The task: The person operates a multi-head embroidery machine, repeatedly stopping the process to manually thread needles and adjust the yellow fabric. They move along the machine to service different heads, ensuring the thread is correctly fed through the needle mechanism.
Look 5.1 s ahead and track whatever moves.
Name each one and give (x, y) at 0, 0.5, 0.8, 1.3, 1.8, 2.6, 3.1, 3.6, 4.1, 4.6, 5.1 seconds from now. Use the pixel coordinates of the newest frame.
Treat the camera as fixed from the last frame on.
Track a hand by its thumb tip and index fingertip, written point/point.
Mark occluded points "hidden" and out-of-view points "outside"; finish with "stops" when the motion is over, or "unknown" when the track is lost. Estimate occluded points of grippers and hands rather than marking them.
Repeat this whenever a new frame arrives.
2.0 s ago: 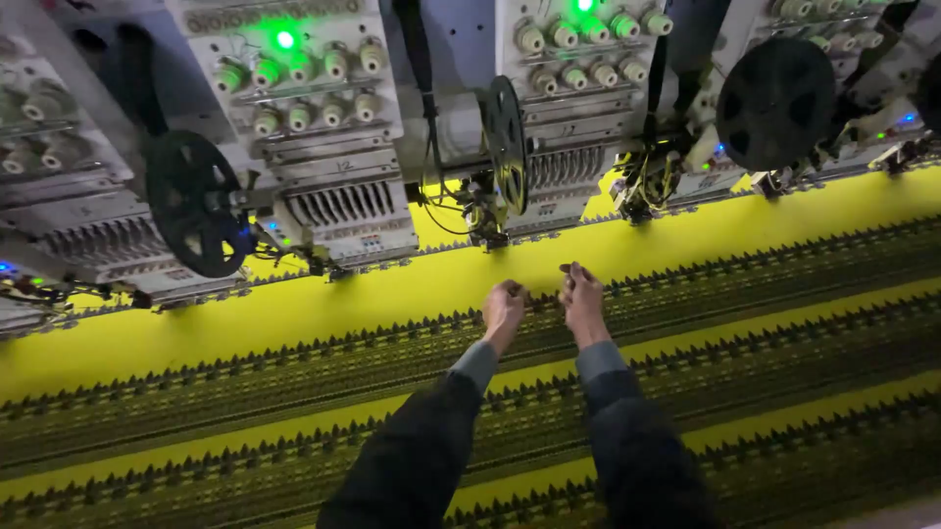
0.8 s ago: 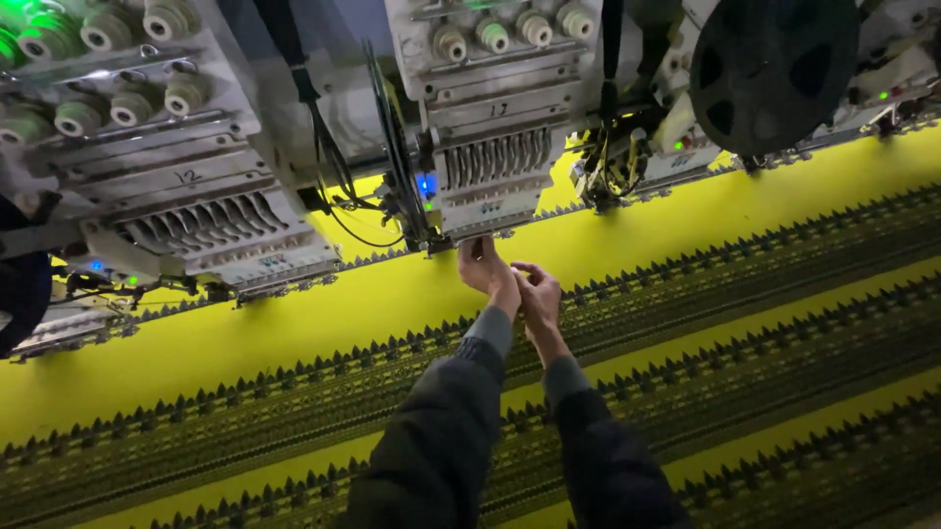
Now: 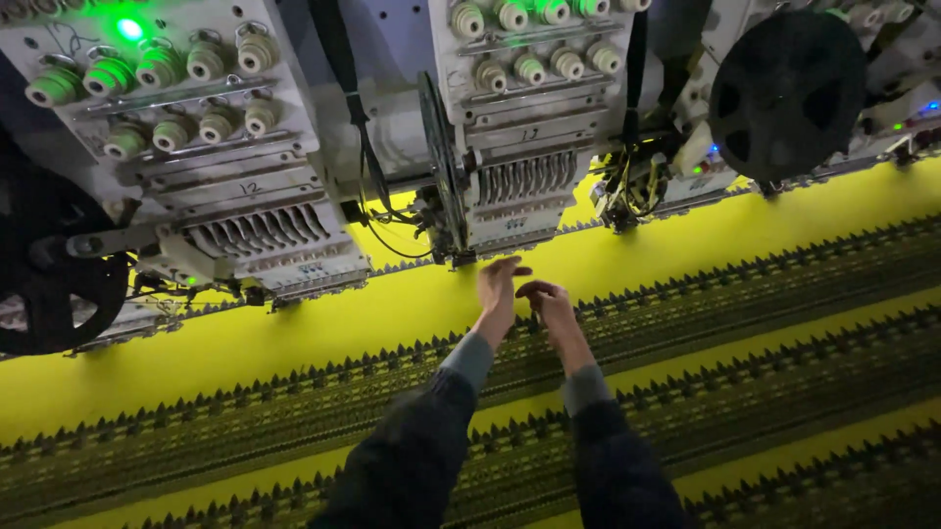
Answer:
left hand: (515, 259)/(525, 262) (514, 243)/(520, 253) (519, 277)/(534, 278) (476, 506)/(498, 491) outside outside outside outside unknown
right hand: (530, 292)/(516, 289) (528, 277)/(514, 281) (537, 286)/(518, 289) (498, 500)/(469, 488) outside outside outside unknown

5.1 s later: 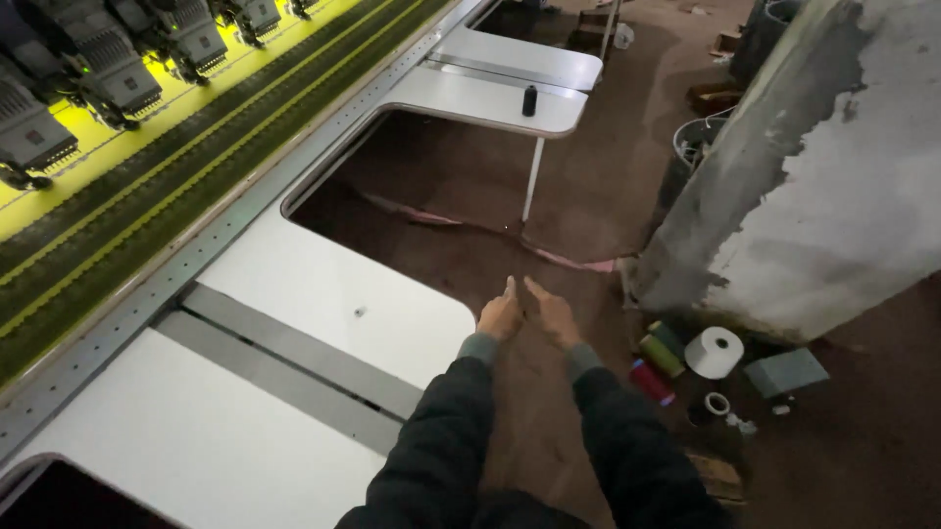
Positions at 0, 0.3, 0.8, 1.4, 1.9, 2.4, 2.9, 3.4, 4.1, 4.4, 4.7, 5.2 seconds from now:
left hand: (511, 313)/(508, 279) (501, 291)/(503, 258) (455, 270)/(443, 241) (372, 257)/(349, 234) (296, 268)/(272, 256) (225, 235)/(200, 226) (138, 220)/(114, 206) (85, 223)/(85, 221) (50, 242)/(48, 243) (52, 245)/(48, 247) (61, 245)/(57, 251) (49, 243)/(49, 243)
right hand: (531, 316)/(527, 281) (516, 276)/(513, 254) (474, 268)/(451, 241) (390, 247)/(354, 228) (330, 276)/(277, 249) (226, 221)/(191, 207) (147, 231)/(116, 210) (134, 244)/(106, 229) (101, 247)/(64, 231) (91, 238)/(63, 227) (105, 241)/(78, 233) (106, 245)/(80, 235)

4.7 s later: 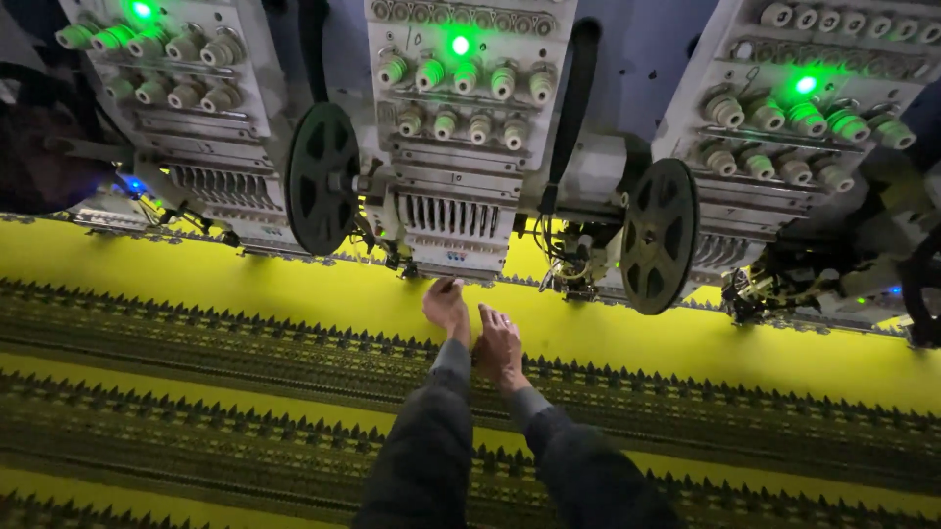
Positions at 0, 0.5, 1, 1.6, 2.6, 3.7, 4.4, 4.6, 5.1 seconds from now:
left hand: (462, 280)/(454, 280) (452, 283)/(452, 285) (448, 296)/(456, 301) (460, 297)/(467, 293) (472, 281)/(479, 285) (461, 278)/(469, 284) (497, 341)/(483, 325) (488, 353)/(480, 331) (504, 338)/(496, 321)
right hand: (485, 336)/(480, 303) (478, 346)/(475, 315) (488, 333)/(479, 317) (470, 291)/(470, 293) (469, 343)/(460, 330) (492, 339)/(482, 332) (517, 347)/(505, 340) (534, 358)/(518, 353) (530, 349)/(521, 341)

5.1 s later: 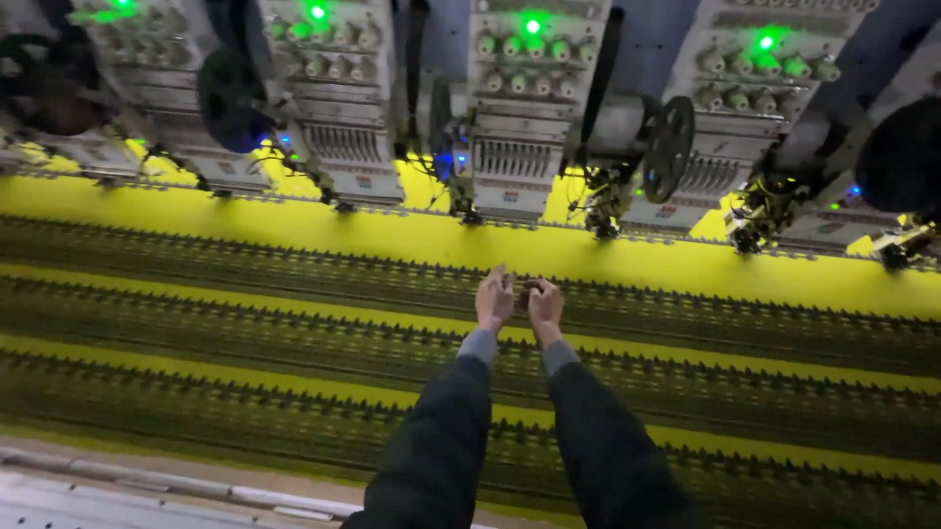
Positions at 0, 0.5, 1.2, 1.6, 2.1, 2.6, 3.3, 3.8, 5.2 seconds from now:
thin yellow-green thread strand: hidden hidden (500, 228) (499, 256) (497, 253) (497, 232) (501, 247) (505, 245) (496, 226)
left hand: (511, 273)/(504, 262) (488, 230)/(489, 232) (491, 231)/(494, 249) (501, 296)/(498, 291) (492, 256)/(501, 258) (498, 217)/(499, 227) (484, 242)/(489, 242) (487, 243)/(490, 242) (497, 218)/(499, 220)
right hand: (534, 287)/(526, 281) (520, 271)/(513, 266) (513, 279)/(510, 272) (511, 263)/(501, 261) (501, 283)/(490, 276) (499, 261)/(486, 257) (525, 267)/(522, 256) (526, 271)/(520, 260) (499, 249)/(490, 246)

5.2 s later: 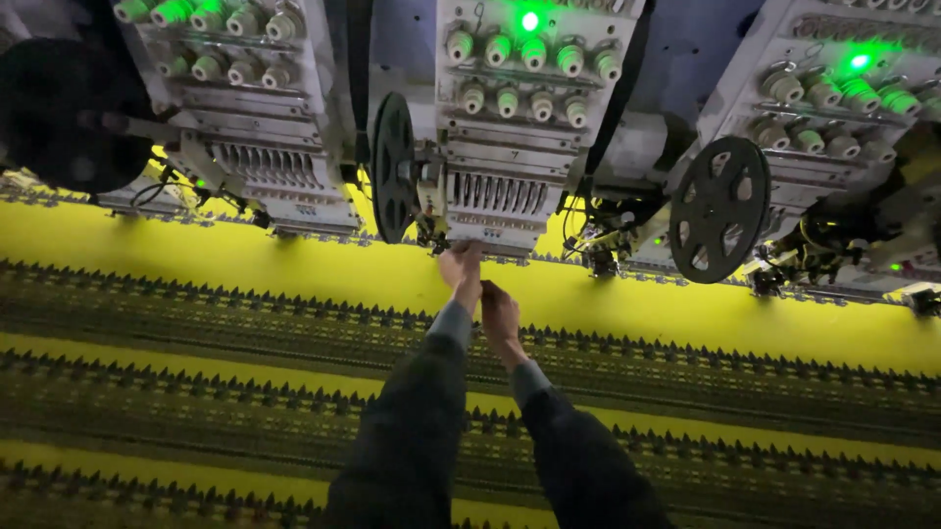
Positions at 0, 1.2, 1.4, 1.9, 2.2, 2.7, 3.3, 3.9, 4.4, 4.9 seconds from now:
thin yellow-green thread strand: (479, 275) (507, 498) outside outside outside outside outside hidden hidden hidden
left hand: (480, 245)/(482, 246) (489, 463)/(505, 437) (516, 393)/(518, 363) (530, 423)/(541, 373) (518, 438)/(537, 404) (535, 437)/(553, 397) (584, 448)/(583, 399) (695, 456)/(705, 419) (742, 415)/(763, 368) (706, 358)/(713, 332)
right hand: (482, 286)/(471, 280) (545, 376)/(551, 351) (543, 404)/(551, 356) (543, 421)/(526, 383) (564, 423)/(549, 400) (573, 439)/(571, 403) (603, 459)/(594, 408) (699, 466)/(711, 413) (735, 416)/(769, 370) (709, 405)/(734, 370)

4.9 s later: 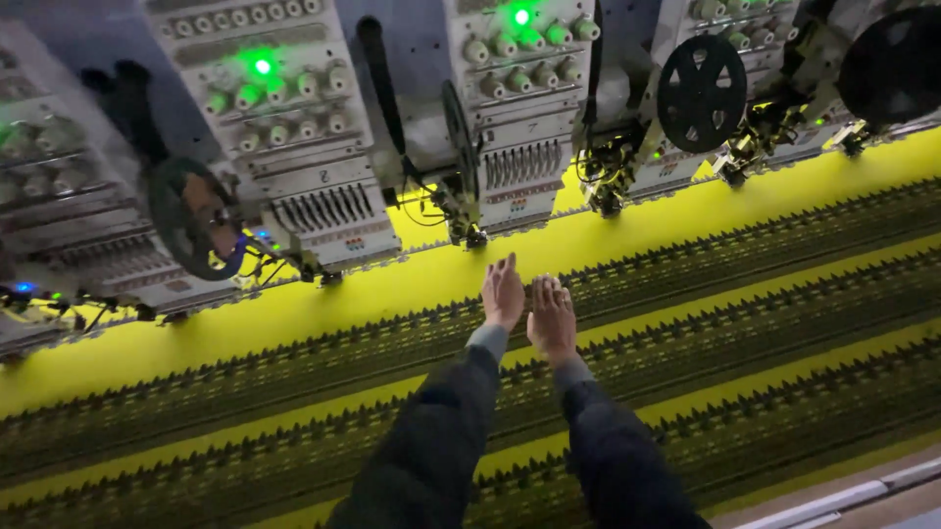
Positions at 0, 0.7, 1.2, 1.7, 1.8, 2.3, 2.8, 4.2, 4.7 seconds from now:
left hand: (512, 274)/(512, 252) (513, 226)/(517, 222) (511, 232)/(513, 224) (525, 280)/(526, 283) (504, 265)/(510, 267) (512, 222)/(519, 232) (516, 220)/(517, 224) (500, 481)/(506, 423) outside
right hand: (531, 311)/(537, 275) (532, 288)/(535, 261) (533, 268)/(537, 257) (529, 253)/(518, 248) (528, 257)/(516, 258) (521, 256)/(507, 258) (525, 251)/(515, 255) (516, 473)/(515, 437) outside

